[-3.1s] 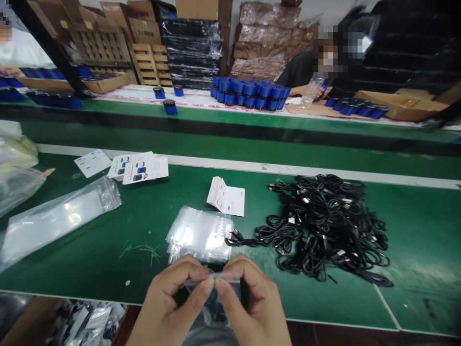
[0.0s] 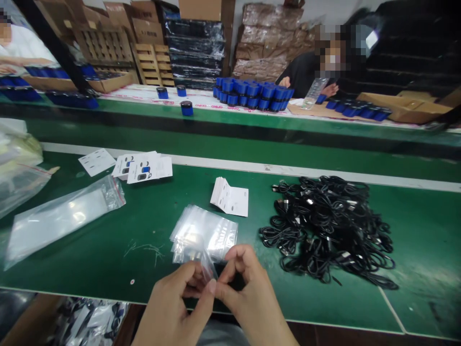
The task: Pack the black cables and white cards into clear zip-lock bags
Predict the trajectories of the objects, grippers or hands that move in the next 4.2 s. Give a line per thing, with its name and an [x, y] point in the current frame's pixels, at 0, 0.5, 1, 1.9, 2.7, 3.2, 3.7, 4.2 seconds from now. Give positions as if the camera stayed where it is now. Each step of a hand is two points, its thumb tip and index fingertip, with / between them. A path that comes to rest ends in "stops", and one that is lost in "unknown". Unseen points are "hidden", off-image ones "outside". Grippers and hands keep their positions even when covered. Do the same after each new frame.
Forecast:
empty clear zip-lock bag: [207, 270] [207, 274] [204, 264] [198, 259] [196, 240] [191, 229] [180, 217] [171, 218]
white printed card: hidden hidden hidden hidden [228, 198] [250, 204] [200, 290] [214, 278]
left hand: [221, 284]/[215, 290] [218, 279]/[221, 291] [217, 276]/[223, 277] [203, 280]/[203, 300] [202, 257]/[199, 276] [190, 241]/[195, 258] [185, 235]/[189, 248] [174, 229]/[177, 248]
right hand: [216, 282]/[225, 264] [219, 291]/[206, 266] [223, 291]/[212, 257] [216, 277]/[203, 254] [219, 182]/[233, 173] [253, 193]/[257, 207] [202, 279]/[199, 266] [218, 282]/[212, 291]

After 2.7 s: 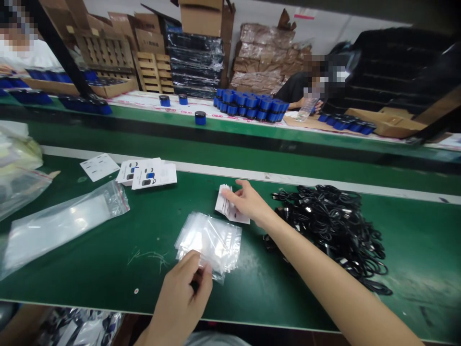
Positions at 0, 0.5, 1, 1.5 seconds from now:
empty clear zip-lock bag: [202, 247] [196, 236] [187, 224] [179, 225]
white printed card: [230, 205] [254, 212] [209, 297] [222, 285]
left hand: [208, 264]/[205, 284] [197, 247]/[200, 266] [192, 242]/[195, 255] [183, 236]/[186, 255]
right hand: [223, 189]/[234, 181] [257, 200]/[261, 214] [211, 286]/[208, 273] [226, 289]/[221, 298]

